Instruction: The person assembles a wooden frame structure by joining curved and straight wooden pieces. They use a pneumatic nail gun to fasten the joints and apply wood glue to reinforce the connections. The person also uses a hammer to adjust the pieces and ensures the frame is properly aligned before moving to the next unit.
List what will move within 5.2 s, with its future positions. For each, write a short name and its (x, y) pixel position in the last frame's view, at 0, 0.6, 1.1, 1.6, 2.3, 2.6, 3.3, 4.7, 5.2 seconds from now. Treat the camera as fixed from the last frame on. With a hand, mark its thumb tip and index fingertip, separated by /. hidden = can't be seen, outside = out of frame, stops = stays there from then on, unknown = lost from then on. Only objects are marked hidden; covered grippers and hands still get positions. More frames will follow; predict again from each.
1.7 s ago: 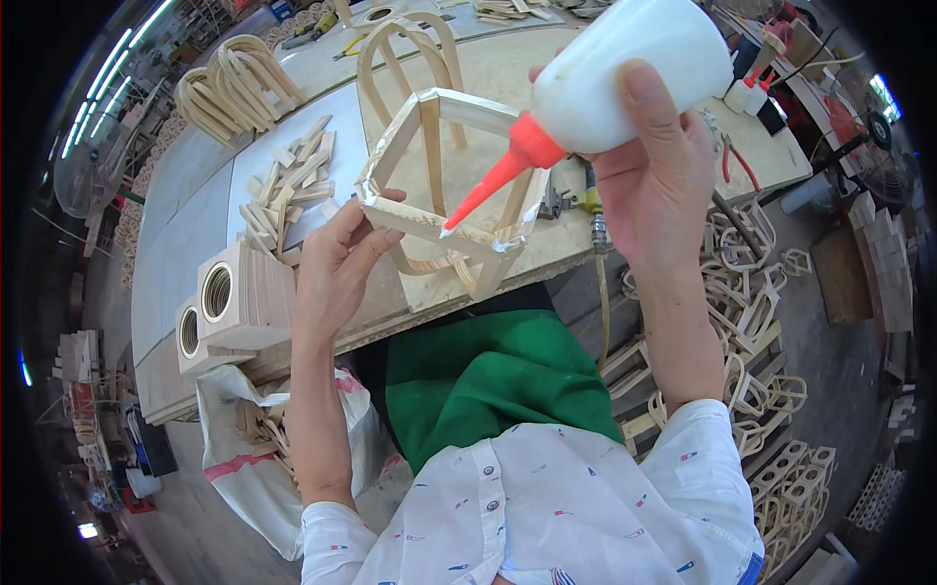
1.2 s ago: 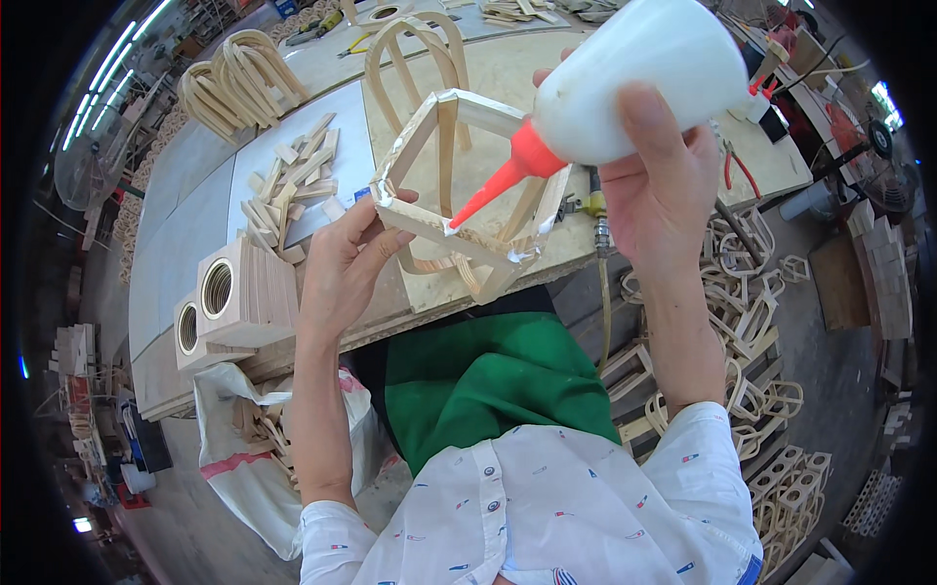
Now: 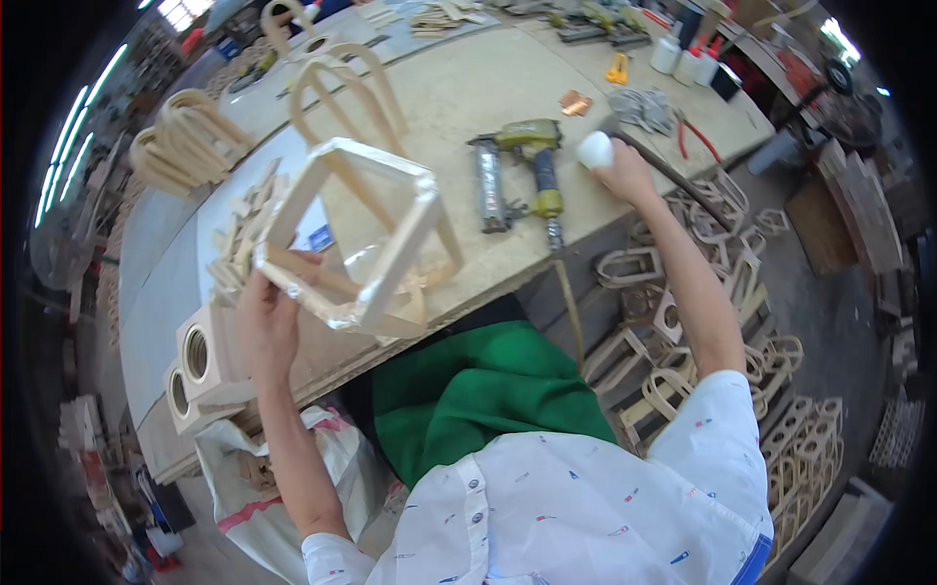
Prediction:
wooden frame with crossed curved ribs: (363, 243) (396, 229) (366, 210) (359, 210) (364, 241) (365, 235) (361, 235) (371, 243) (375, 253)
white glue bottle with red nozzle: (596, 152) (614, 165) stops
square wooden plate with round hole: (198, 352) (198, 352) (197, 347) (160, 248) (324, 159) (330, 159) (342, 155) (317, 169) (303, 179)
green pneumatic nail gun: (523, 168) (523, 168) (523, 168) (523, 168) (523, 168) (523, 168) (523, 168) (553, 134) (457, 141)
left hand: (305, 278)/(300, 251) (327, 257)/(319, 231) (220, 346)/(207, 341) (189, 307)/(180, 262) (320, 232)/(343, 185) (328, 243)/(344, 184) (353, 217)/(357, 173) (359, 208)/(362, 175) (366, 208)/(372, 171)
right hand: (593, 171)/(608, 144) (462, 238)/(445, 207) (417, 215)/(422, 207) (410, 220)/(428, 215) (398, 228)/(423, 223) (395, 230)/(419, 225) (390, 237)/(406, 231) (543, 119)/(554, 120) (493, 87)/(562, 102)

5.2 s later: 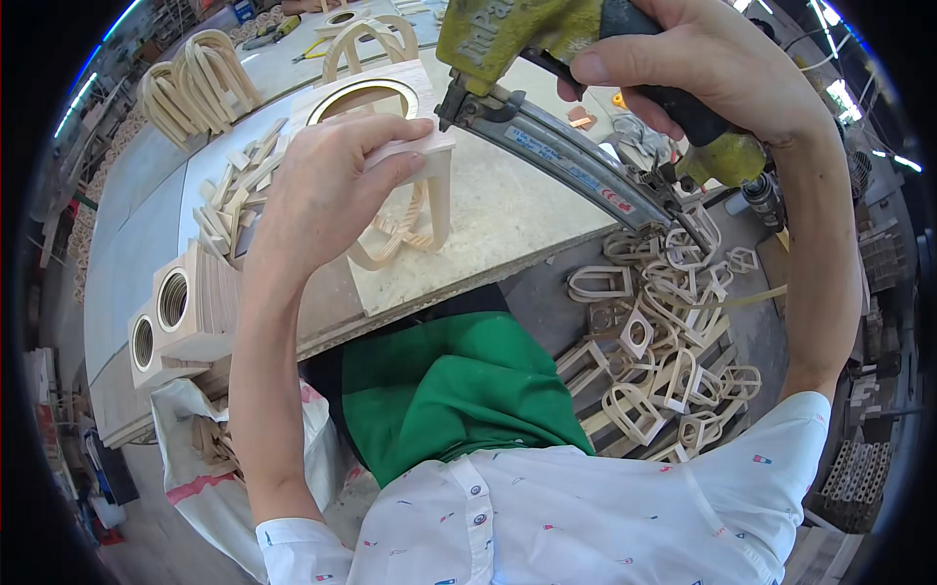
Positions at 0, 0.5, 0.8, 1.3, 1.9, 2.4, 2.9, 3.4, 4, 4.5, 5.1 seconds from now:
wooden frame with crossed curved ribs: (403, 205) (404, 205) (402, 208) (389, 199) (381, 206) (383, 202) (380, 202) (375, 210) (363, 204) (400, 192) (402, 193)
square wooden plate with round hole: (363, 111) (368, 109) (363, 113) (372, 110) (363, 113) (362, 113) (353, 111) (342, 120) (360, 112) (394, 105) (390, 108)
green pneumatic nail gun: (586, 91) (576, 95) (561, 97) (558, 69) (551, 69) (556, 67) (435, 77) (382, 89) (509, 61) (568, 68) (433, 70)
left hand: (405, 158)/(417, 127) (407, 154)/(411, 128) (409, 156)/(413, 126) (339, 191)/(317, 145) (339, 188)/(316, 147) (338, 193)/(342, 140) (345, 193)/(343, 141) (352, 198)/(335, 136) (326, 186)/(290, 113) (369, 179)/(343, 120) (371, 178)/(347, 122)
right hand: (586, 70)/(628, 97) (571, 74)/(604, 96) (575, 76)/(605, 94) (578, 66)/(572, 52) (572, 59)/(581, 65) (568, 63)/(570, 49) (455, 76)/(464, 56) (411, 89)/(474, 89) (528, 59)/(535, 51) (579, 65)/(589, 61) (442, 74)/(463, 57)

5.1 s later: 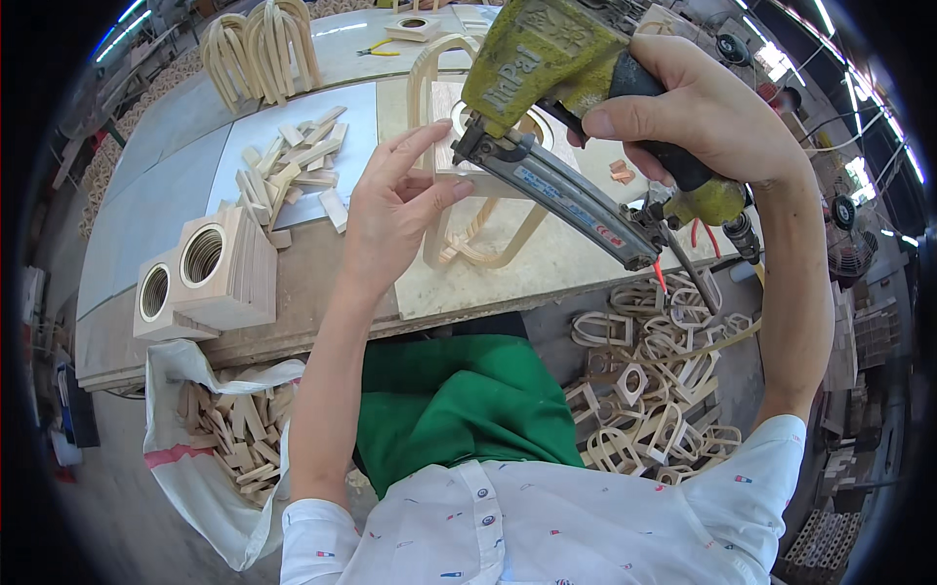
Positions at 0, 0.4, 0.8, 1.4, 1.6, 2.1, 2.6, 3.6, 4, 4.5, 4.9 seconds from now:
wooden frame with crossed curved ribs: (483, 209) (484, 208) (480, 206) (508, 207) (511, 202) (507, 205) (498, 193) (505, 189) (519, 180) (506, 186) (517, 193)
square wooden plate with round hole: (490, 129) (488, 128) (524, 129) (533, 124) (533, 120) (519, 115) (503, 104) (488, 109) (513, 109) (503, 109) (546, 127)
green pneumatic nail gun: (586, 120) (584, 119) (652, 138) (695, 146) (695, 142) (682, 132) (685, 159) (572, 225) stops
hammer with dark handle: (691, 271) (691, 271) (691, 271) (691, 271) (691, 271) (691, 271) (691, 271) (691, 271) (666, 240) (718, 205) (745, 185)
left hand: (460, 187)/(445, 129) (468, 198)/(435, 128) (446, 146)/(425, 90) (494, 178)/(493, 112) (505, 176)/(512, 122) (510, 173)/(512, 125) (492, 159)/(486, 113) (471, 163)/(436, 109) (518, 164)/(461, 110) (493, 164)/(440, 139) (515, 182)/(474, 129)
right hand: (588, 124)/(592, 111) (590, 134)/(602, 121) (675, 147)/(668, 135) (703, 147)/(701, 142) (700, 143)/(697, 137) (686, 131)/(685, 129) (680, 142)/(686, 148) (606, 212)/(606, 204) (654, 233)/(660, 229) (707, 186)/(700, 192) (732, 175)/(715, 150)

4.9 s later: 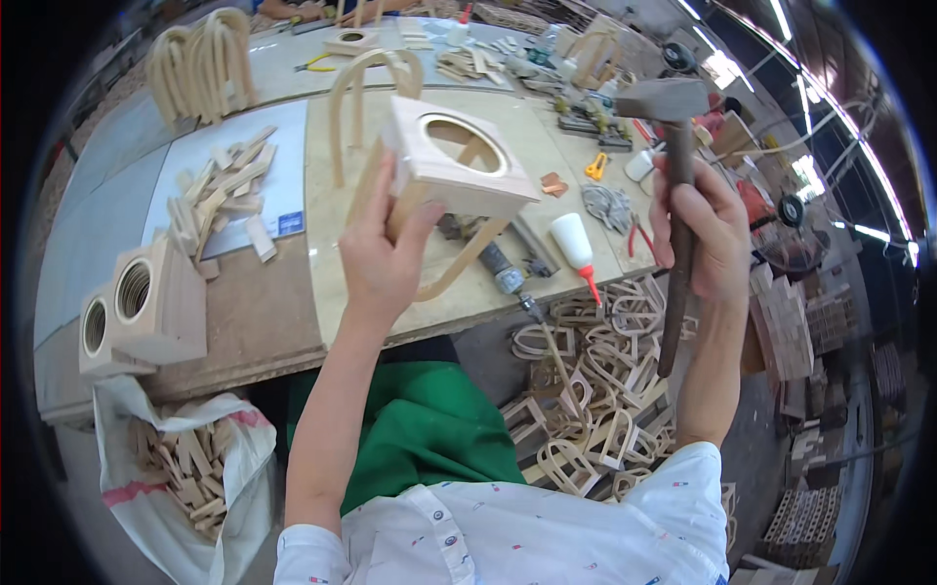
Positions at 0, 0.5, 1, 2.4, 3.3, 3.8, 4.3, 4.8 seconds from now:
wooden frame with crossed curved ribs: (432, 216) (400, 219) (405, 218) (406, 222) (381, 209) (375, 195) (342, 202) (354, 207)
square wooden plate with round hole: (463, 145) (471, 165) (474, 166) (467, 161) (445, 147) (378, 112) (315, 123) (335, 118)
hammer with dark handle: (678, 197) (573, 221) (560, 220) (496, 202) (506, 189) (627, 239) (612, 261) (628, 336)
left hand: (429, 205)/(388, 151) (449, 218)/(406, 154) (448, 213)/(414, 148) (417, 217)/(409, 162) (417, 203)/(399, 143) (368, 188)/(315, 147) (365, 193)/(322, 121) (356, 175)/(351, 114)
right hand: (667, 186)/(649, 160) (591, 184)/(567, 161) (561, 182)/(538, 179) (522, 158)/(521, 183) (527, 148)/(524, 179) (611, 207)/(611, 204) (603, 255)/(609, 242) (515, 263)/(527, 243)

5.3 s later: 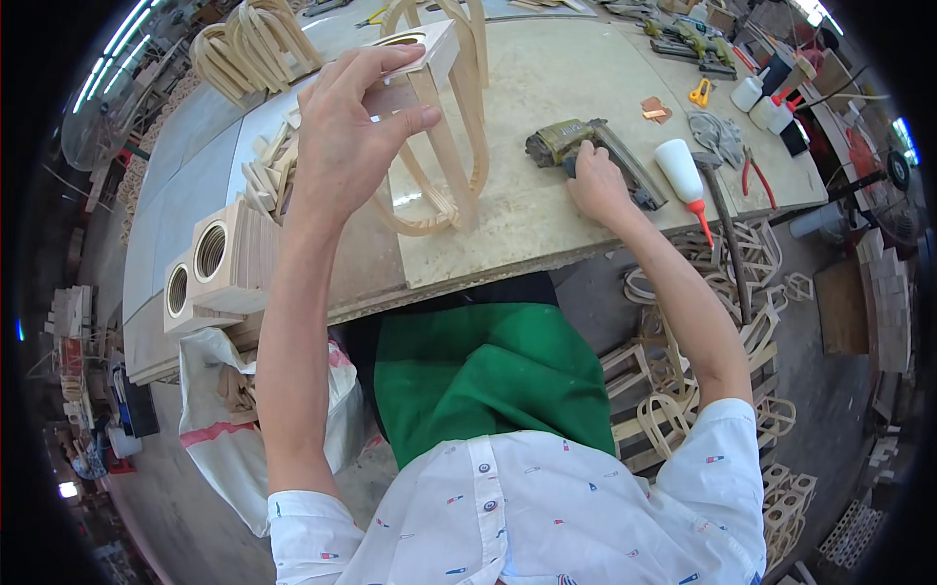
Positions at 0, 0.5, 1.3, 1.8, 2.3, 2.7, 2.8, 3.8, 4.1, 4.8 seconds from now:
wooden frame with crossed curved ribs: (425, 143) (445, 152) (434, 159) (440, 159) (446, 158) (445, 159) (444, 161) (439, 169) (443, 172) (420, 150)
square wooden plate with round hole: (392, 50) (416, 52) (404, 61) (413, 60) (423, 60) (427, 55) (425, 57) (407, 67) (410, 70) (387, 59)
green pneumatic nail gun: (590, 161) (674, 77) (522, 51) (548, 57) (586, 50) (618, 16) (615, 24) (537, 45) (548, 51) (556, 16)
left hand: (425, 112)/(415, 56) (459, 126)/(459, 70) (462, 140)/(446, 90) unknown
right hand: (573, 179)/(588, 155) (676, 21)/(683, 36) outside/(613, 11) outside/(629, 25) (605, 8)/(660, 59) (630, 5)/(670, 59) (625, 13)/(669, 62) (590, 7)/(620, 41) outside/(625, 41) outside/(596, 27)

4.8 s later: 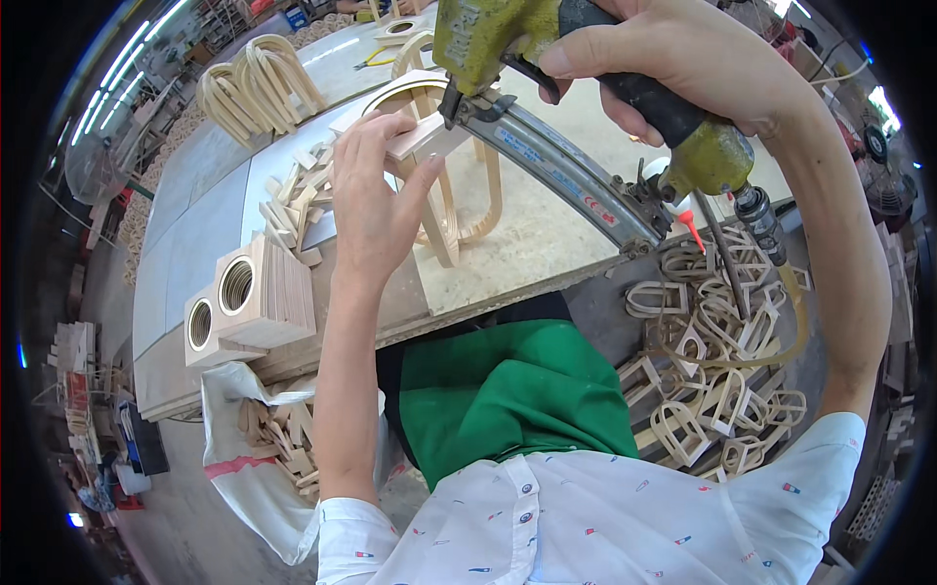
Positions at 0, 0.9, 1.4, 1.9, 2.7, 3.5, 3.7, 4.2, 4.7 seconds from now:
wooden frame with crossed curved ribs: (447, 187) (445, 199) (447, 200) (451, 201) (436, 171) (460, 199) (469, 202) (480, 235) (429, 207)
square wooden plate with round hole: (413, 105) (413, 120) (412, 120) (420, 118) (415, 93) (419, 92) (439, 103) (478, 108) (446, 115)
green pneumatic nail gun: (578, 91) (518, 116) (516, 118) (520, 111) (617, 174) (567, 190) stops
left hand: (435, 162)/(411, 118) (441, 190)/(428, 150) (439, 189)/(425, 152) (442, 191)/(426, 163) (404, 173)/(426, 95) (385, 174)/(390, 96) (406, 180)/(420, 102) (415, 167)/(438, 94) (382, 191)/(389, 195)
right hand: (547, 58)/(597, 85) (501, 79)/(551, 104) (508, 82)/(570, 116) (493, 77)/(548, 102) (623, 193)/(620, 173) (556, 213)/(558, 190) (569, 236)/(568, 217) (546, 207)/(532, 192) (633, 184)/(624, 179)

